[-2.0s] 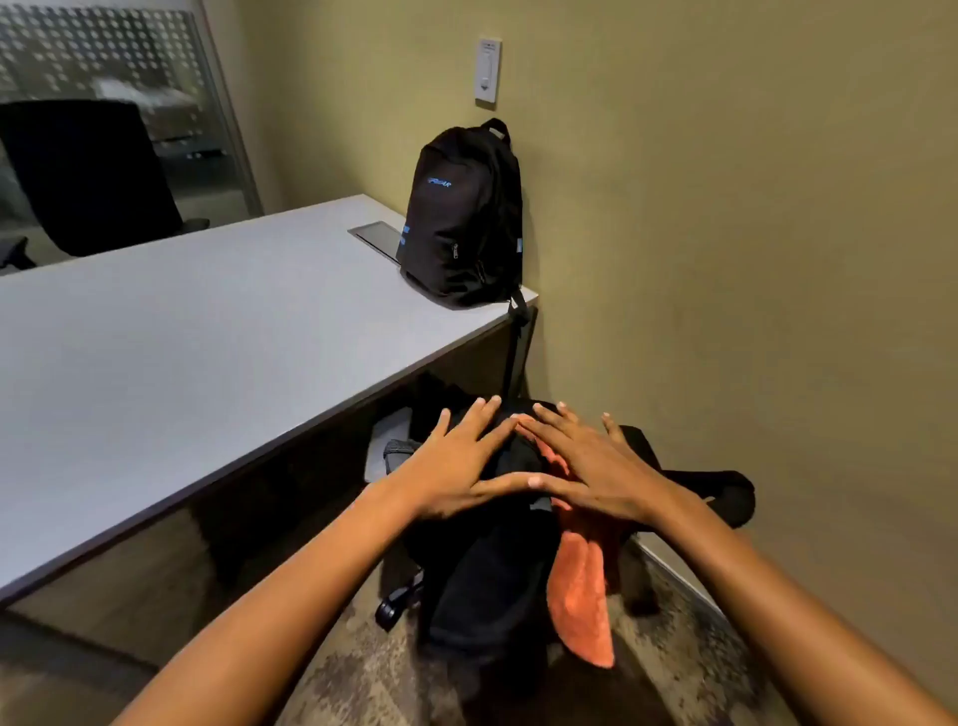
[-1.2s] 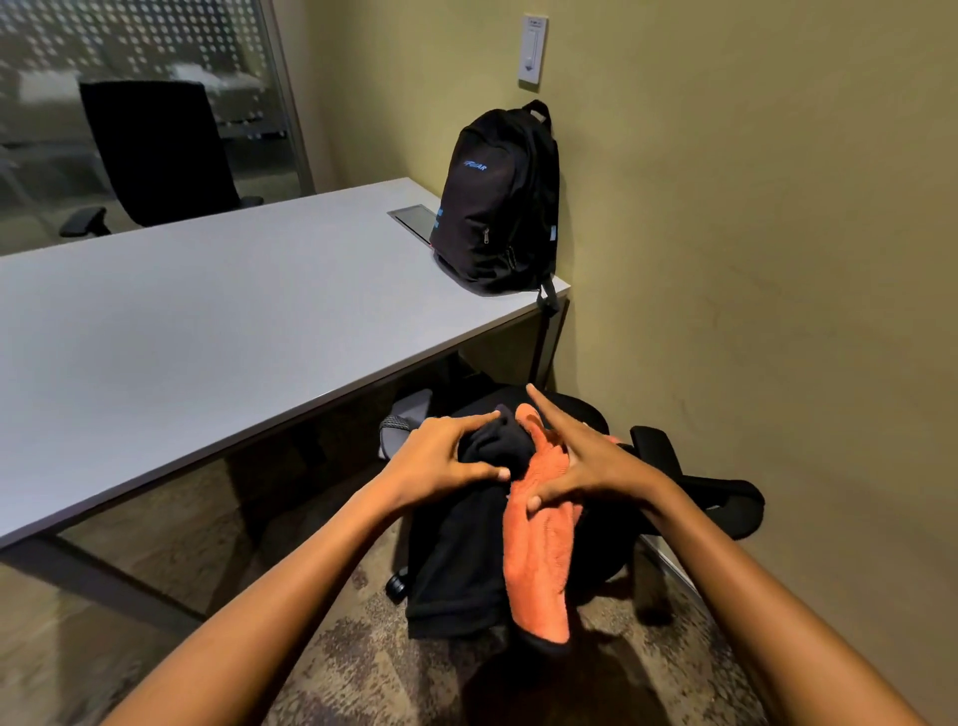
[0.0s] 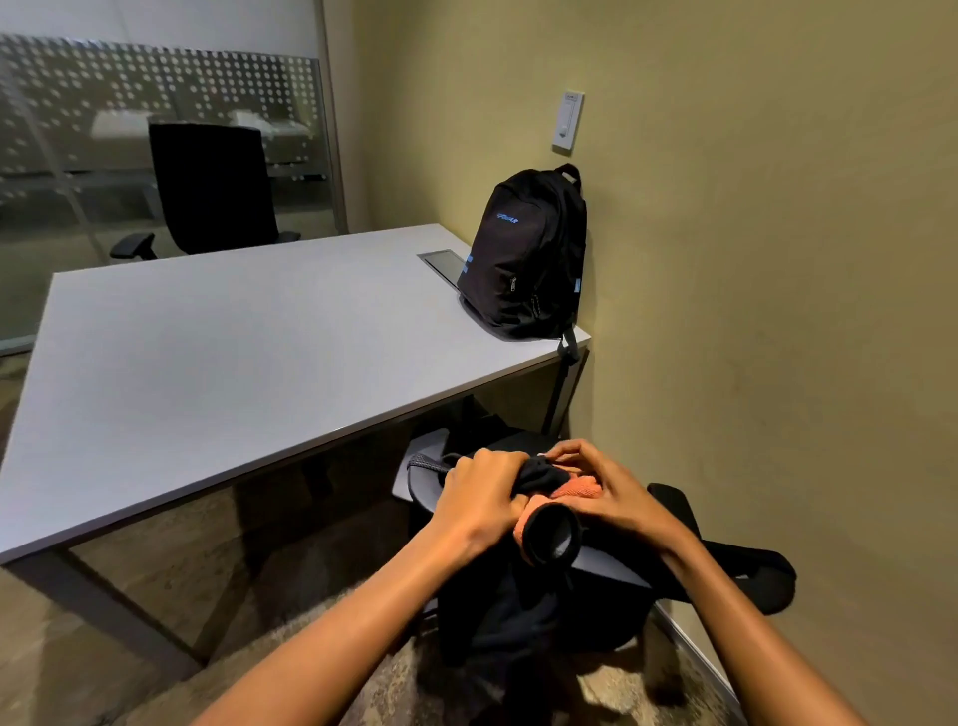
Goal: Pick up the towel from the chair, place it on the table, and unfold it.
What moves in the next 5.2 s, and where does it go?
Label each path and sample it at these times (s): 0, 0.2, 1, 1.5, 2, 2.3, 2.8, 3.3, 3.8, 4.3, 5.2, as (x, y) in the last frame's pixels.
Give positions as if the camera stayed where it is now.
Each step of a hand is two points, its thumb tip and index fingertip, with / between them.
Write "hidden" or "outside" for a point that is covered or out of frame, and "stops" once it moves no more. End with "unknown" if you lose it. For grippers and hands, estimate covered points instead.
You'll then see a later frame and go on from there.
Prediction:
orange and gray towel: (566, 494) (553, 499) (456, 369) (211, 188) (179, 102) (152, 70) (153, 143) (190, 260) (163, 272) (155, 267) (140, 235)
black sweatshirt: (501, 576) (489, 545) (421, 349) (195, 223) (151, 149) (130, 102) (143, 175) (176, 240) (176, 241) (175, 237) (169, 235)
left hand: (532, 491)/(528, 478) (540, 480)/(560, 451) (454, 335)/(421, 265) (227, 166)/(181, 106) (166, 105)/(116, 37) (137, 62)/(88, 3) (136, 147)/(115, 103) (102, 278)/(79, 238) (168, 301)/(149, 269) (145, 281)/(149, 273) (111, 233)/(115, 228)
right hand: (547, 507)/(541, 451) (548, 525)/(539, 420) (487, 322)/(461, 264) (175, 162)/(189, 79) (135, 79)/(151, 28) (107, 40)/(125, 0) (128, 135)/(144, 113) (123, 277)/(134, 246) (174, 287)/(197, 272) (169, 284)/(190, 263) (164, 301)/(173, 292)

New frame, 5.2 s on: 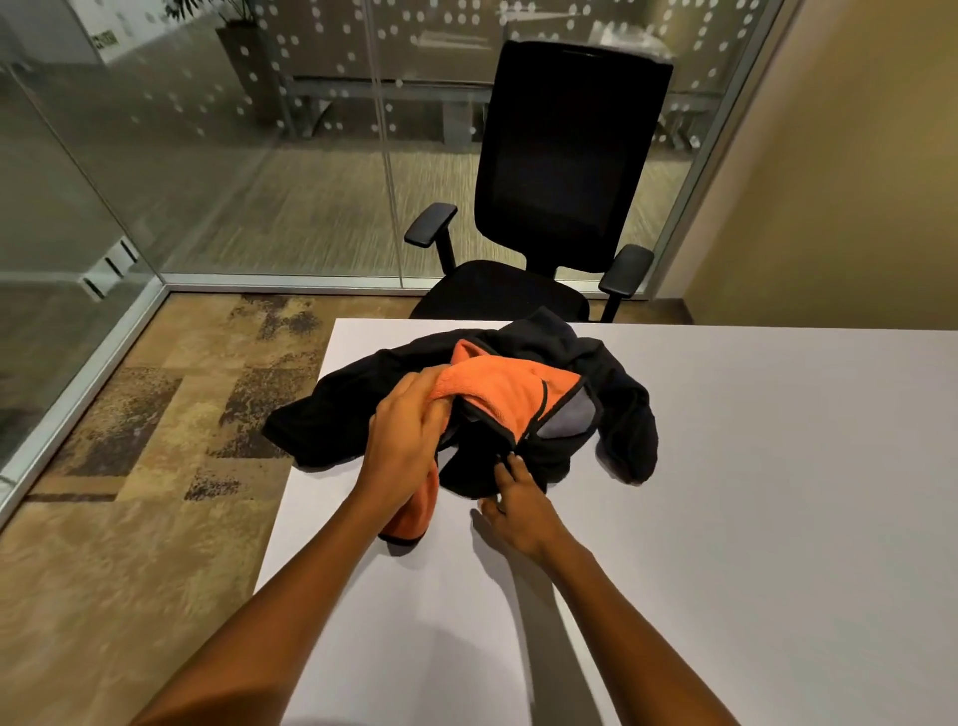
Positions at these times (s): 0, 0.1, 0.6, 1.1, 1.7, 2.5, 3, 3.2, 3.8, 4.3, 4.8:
orange and gray towel: (494, 397) (495, 394) (509, 426) (579, 616) outside hidden hidden outside outside outside outside
black sweatshirt: (524, 344) (526, 343) (518, 390) stops
left hand: (443, 385)/(450, 360) (448, 382)/(455, 354) (525, 388)/(518, 379) (589, 501)/(593, 436) outside unknown
right hand: (480, 497)/(494, 457) (485, 485)/(500, 460) (560, 424)/(605, 354) (714, 407)/(696, 404) unknown

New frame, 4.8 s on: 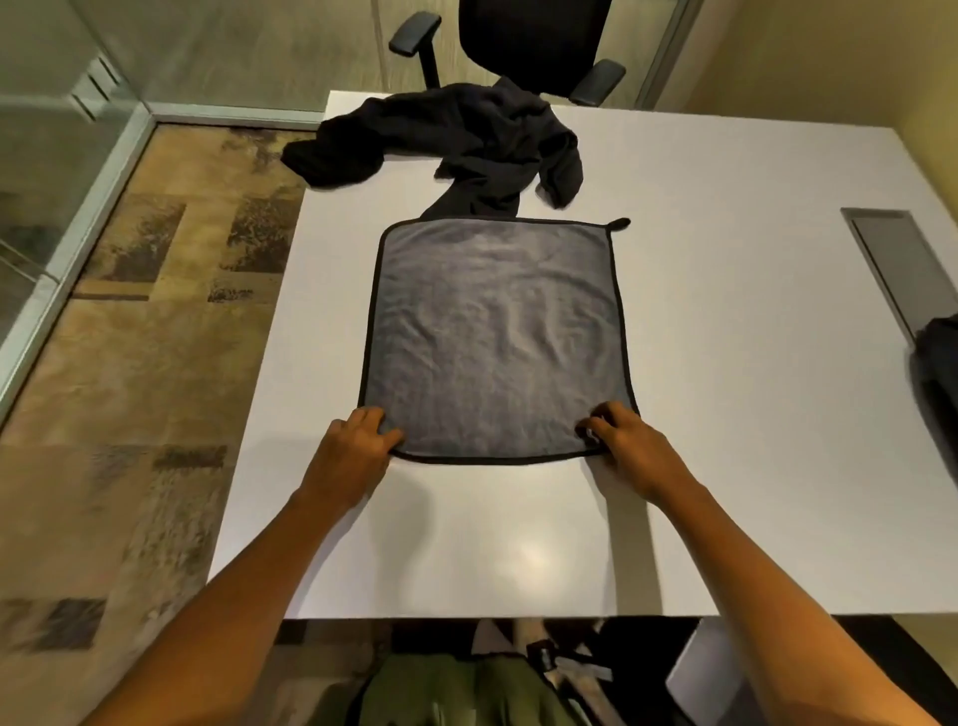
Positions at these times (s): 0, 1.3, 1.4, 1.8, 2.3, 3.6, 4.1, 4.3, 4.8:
orange and gray towel: (498, 340) (499, 275) (498, 278) (488, 269) (488, 269) (443, 260) (426, 252) (430, 264) (430, 264)
left hand: (379, 459)/(386, 450) (388, 209)/(386, 209) (389, 211)/(387, 211) (457, 234)/(451, 214) (456, 273)/(422, 243) (364, 292)/(371, 284) (394, 232)/(378, 225) (414, 262)/(394, 247) (419, 266)/(389, 255)
right hand: (600, 447)/(584, 424) (601, 210)/(603, 208) (597, 215)/(598, 215) (500, 228)/(506, 206) (544, 254)/(571, 235) (383, 243)/(393, 224) (397, 223)/(409, 213) (415, 257)/(434, 225) (441, 235)/(467, 215)

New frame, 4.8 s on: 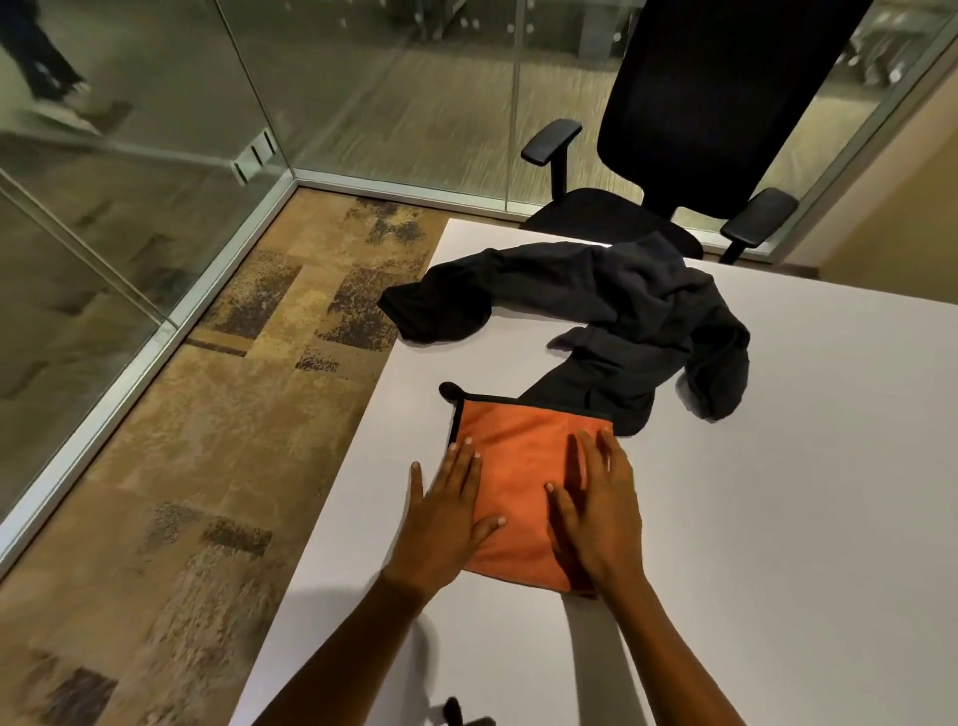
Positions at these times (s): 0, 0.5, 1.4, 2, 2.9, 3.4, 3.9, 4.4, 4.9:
orange and gray towel: (524, 491) (513, 485) (474, 469) (472, 487) (505, 488) (513, 496) (522, 505) (606, 523) outside
left hand: (509, 503)/(473, 451) (514, 514)/(503, 476) (479, 497)/(452, 466) (484, 483)/(454, 441) (475, 470)/(479, 446) unknown
right hand: (546, 469)/(585, 427) (517, 481)/(563, 427) (457, 438)/(459, 414) (439, 441)/(451, 389) (486, 497)/(522, 436) unknown

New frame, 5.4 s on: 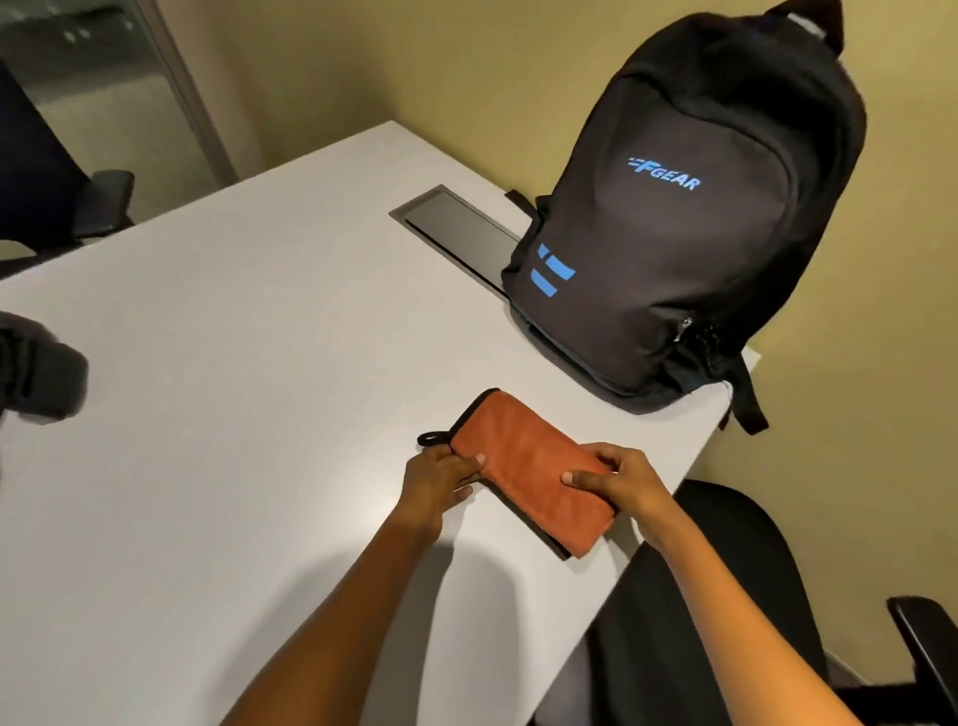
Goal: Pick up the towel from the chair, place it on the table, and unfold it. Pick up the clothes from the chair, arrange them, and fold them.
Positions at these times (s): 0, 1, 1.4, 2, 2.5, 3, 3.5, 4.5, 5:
orange and gray towel: (531, 472) (546, 457) (546, 457) (546, 457) (546, 457) (546, 457) (546, 457) hidden hidden
black sweatshirt: (37, 371) (37, 371) (37, 371) (37, 371) outside (18, 487) outside (59, 538) outside
left hand: (483, 459)/(475, 455) (526, 457)/(515, 407) (373, 427)/(350, 372) outside outside outside outside outside outside
right hand: (559, 475)/(565, 453) (524, 477)/(538, 426) (401, 432)/(422, 381) outside outside outside outside outside unknown

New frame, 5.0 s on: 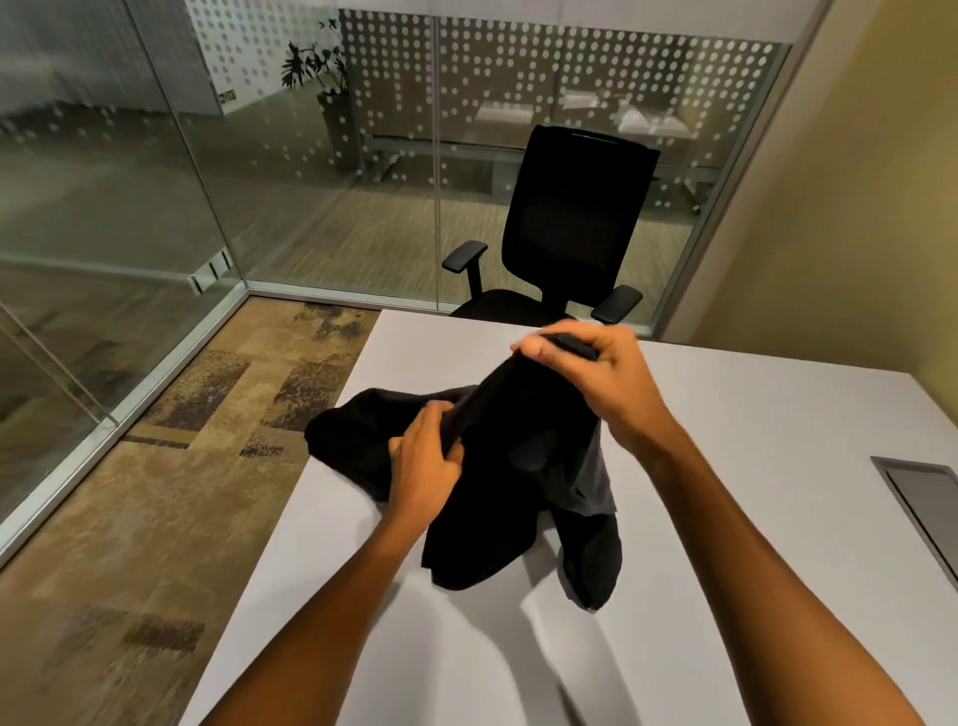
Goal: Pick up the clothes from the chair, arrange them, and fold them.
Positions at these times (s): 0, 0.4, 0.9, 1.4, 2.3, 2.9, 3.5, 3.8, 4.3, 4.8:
black sweatshirt: (501, 464) (521, 446) (504, 501) (523, 493) (529, 465) (523, 460) (534, 466) (523, 451) (527, 487) (543, 458)
left hand: (461, 437)/(456, 415) (442, 417)/(445, 410) (515, 433)/(498, 418) (467, 421)/(504, 420) (456, 548)/(456, 455) (380, 402)/(394, 394) (399, 401)/(406, 391) (393, 325)/(412, 343) (507, 306)/(511, 284) (535, 230)/(565, 214)
right hand: (525, 345)/(514, 341) (607, 306)/(607, 308) (514, 415)/(511, 410) (605, 410)/(592, 390) (545, 324)/(550, 323) (613, 294)/(619, 283) (670, 308)/(667, 309) (641, 263)/(643, 299) (519, 355)/(498, 309) (562, 497)/(574, 469)

